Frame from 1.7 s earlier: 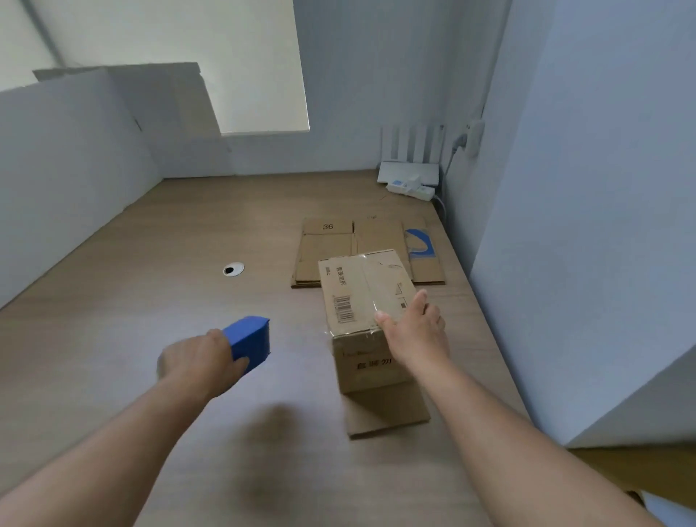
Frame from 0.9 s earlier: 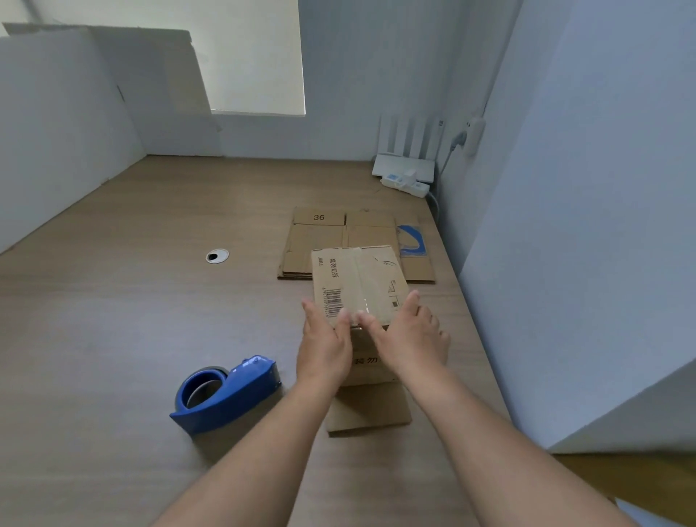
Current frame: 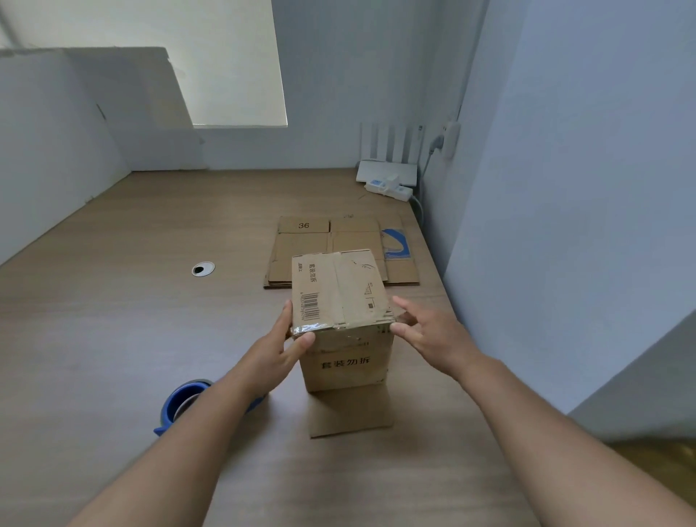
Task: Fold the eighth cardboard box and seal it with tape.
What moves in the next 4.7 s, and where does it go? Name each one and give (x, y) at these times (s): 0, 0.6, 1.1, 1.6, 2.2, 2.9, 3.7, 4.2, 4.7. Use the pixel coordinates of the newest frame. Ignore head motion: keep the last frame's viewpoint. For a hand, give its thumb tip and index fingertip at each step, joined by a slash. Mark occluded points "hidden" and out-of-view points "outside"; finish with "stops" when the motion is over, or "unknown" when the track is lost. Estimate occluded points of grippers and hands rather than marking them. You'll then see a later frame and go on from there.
cardboard box with barcode: (341, 324) (337, 321) (341, 321) (341, 319) (340, 314) (351, 317) (356, 329) (353, 331) (330, 328)
left hand: (313, 333)/(290, 297) (292, 328)/(289, 318) (292, 333)/(293, 319) (311, 323)/(292, 335) (298, 304)/(292, 327) (323, 301)/(279, 284) (353, 322)/(318, 299) (322, 323)/(293, 299) (289, 339)/(276, 308)
right hand: (392, 323)/(392, 296) (388, 332)/(387, 349) (382, 326)/(395, 338) (367, 321)/(393, 329) (378, 296)/(382, 329) (373, 316)/(406, 274) (394, 299)/(391, 292) (359, 306)/(398, 275) (363, 305)/(371, 291)

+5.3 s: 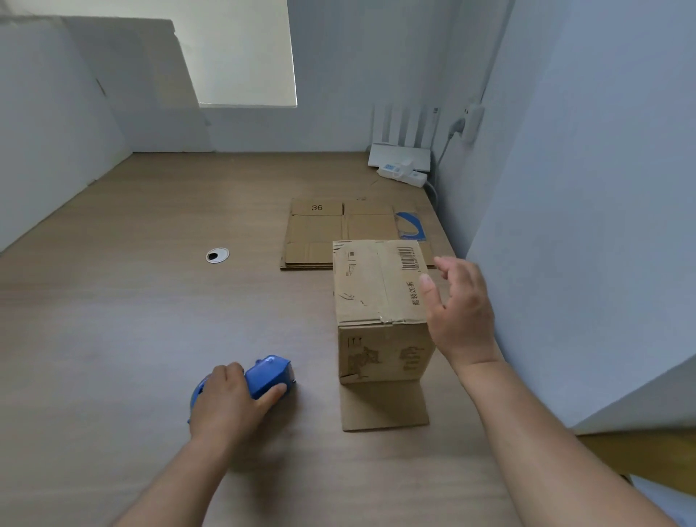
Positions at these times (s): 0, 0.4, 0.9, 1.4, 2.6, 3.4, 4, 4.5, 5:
blue tape dispenser: (252, 381) (252, 377) (304, 330) (318, 343) (308, 349) (302, 370) (263, 381) stops
left hand: (280, 382)/(244, 377) (270, 388)/(243, 390) (311, 360)/(300, 334) (326, 366)/(304, 346) (329, 345)/(306, 346) (328, 342)/(292, 353) (274, 388)/(253, 377) (396, 327)/(346, 290) (385, 318)/(353, 301)
right hand: (426, 272)/(434, 259) (395, 285)/(394, 273) (355, 300)/(353, 283) (409, 297)/(409, 311) (471, 307)/(467, 321) (430, 295)/(449, 293) (428, 296)/(448, 305) (423, 297)/(450, 312) (407, 313)/(442, 299)

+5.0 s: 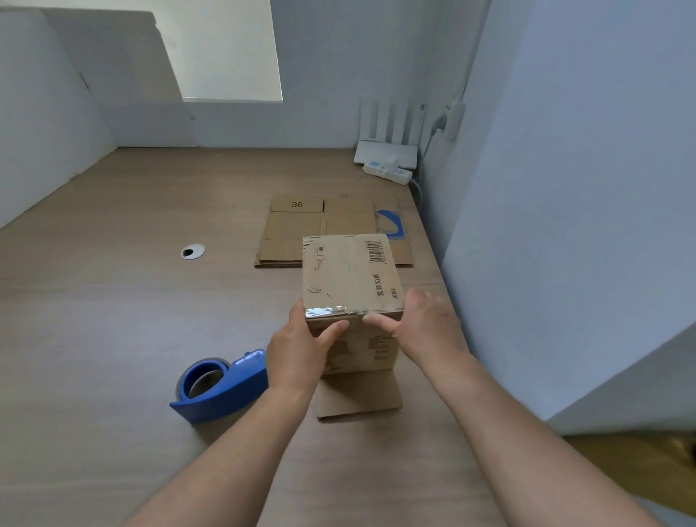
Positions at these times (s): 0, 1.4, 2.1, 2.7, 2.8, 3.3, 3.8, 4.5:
cardboard box with barcode: (352, 309) (347, 296) (348, 292) (353, 291) (353, 292) (355, 282) (364, 266) (375, 335)
left hand: (342, 317)/(313, 299) (319, 312)/(305, 315) (338, 289)/(300, 307) (318, 310)/(318, 307) (317, 311)/(317, 315) (300, 244)/(314, 260) (328, 232)/(322, 213) (302, 303)/(319, 330)
right hand: (365, 313)/(404, 298) (362, 316)/(392, 309) (353, 288)/(388, 301) (398, 283)/(412, 304) (397, 281)/(409, 301) (382, 232)/(379, 272) (388, 232)/(392, 237) (426, 301)/(415, 333)

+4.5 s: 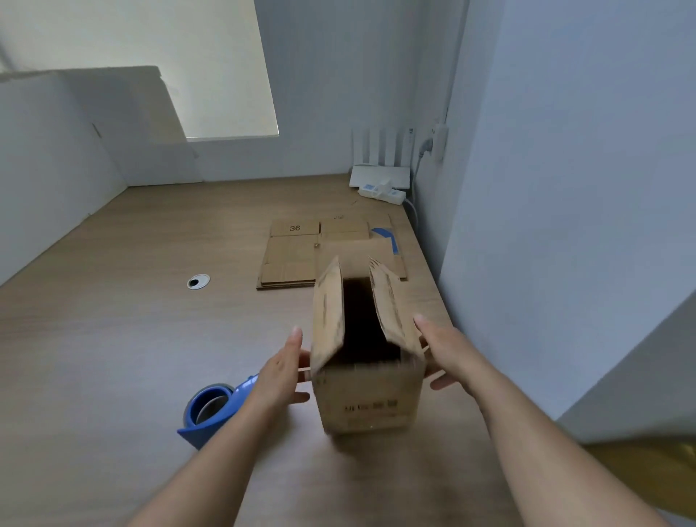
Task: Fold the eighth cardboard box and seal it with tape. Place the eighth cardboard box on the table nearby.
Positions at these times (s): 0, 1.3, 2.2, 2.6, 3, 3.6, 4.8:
cardboard box with barcode: (367, 353) (342, 368) outside hidden hidden hidden hidden
left hand: (298, 326)/(317, 352) (250, 369)/(257, 374) unknown
right hand: (417, 317)/(409, 349) (419, 299)/(439, 326) outside outside outside outside outside

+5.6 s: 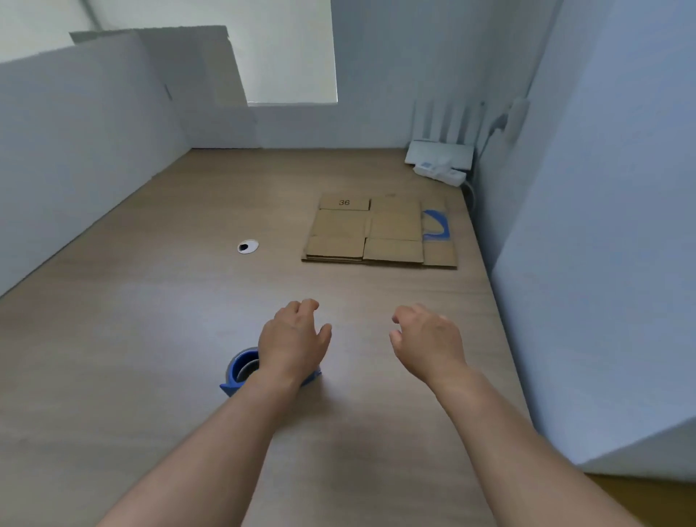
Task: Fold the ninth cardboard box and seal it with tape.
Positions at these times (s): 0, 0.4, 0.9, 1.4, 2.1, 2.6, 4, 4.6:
cardboard box marked 36: (365, 229) (365, 229) (365, 223) (362, 251) (375, 246) (397, 316) (408, 342) (408, 352)
left hand: (324, 314)/(313, 295) (340, 272)/(325, 248) (345, 260)/(326, 241) (324, 269)/(313, 260) (315, 217)/(307, 239) (307, 209)/(310, 224) (386, 354)/(385, 352) (379, 347)/(361, 305)
right hand: (395, 319)/(395, 311) (408, 280)/(411, 272) (395, 263)/(417, 242) (407, 268)/(418, 266) (440, 218)/(448, 227) (477, 257)/(487, 264) (489, 283)/(448, 274) (432, 351)/(470, 305)

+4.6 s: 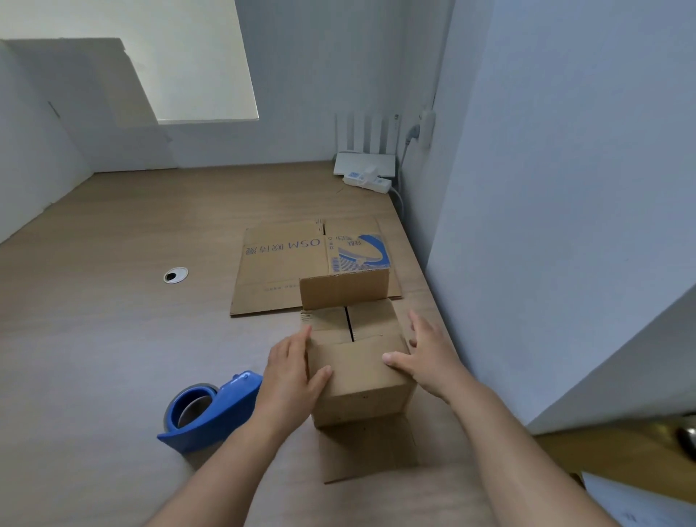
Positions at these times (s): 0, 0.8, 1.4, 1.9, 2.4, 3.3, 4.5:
blue tape dispenser: (212, 413) (212, 413) (212, 413) (229, 400) (226, 387) (309, 372) (264, 367)
cardboard box marked 36: (357, 361) (349, 368) (330, 379) (320, 383) (316, 384) (334, 396) (334, 396)
left hand: (328, 361)/(305, 321) (321, 364)/(313, 327) (348, 383)/(326, 337) (232, 408)/(208, 408) (234, 398)/(211, 402) (316, 393)/(294, 367) (293, 366)/(266, 352)
right hand: (380, 355)/(409, 304) (377, 345)/(379, 323) (345, 359)/(336, 339) (346, 358)/(334, 334) (345, 358)/(336, 335) (358, 351)/(350, 308) (391, 337)/(385, 344)

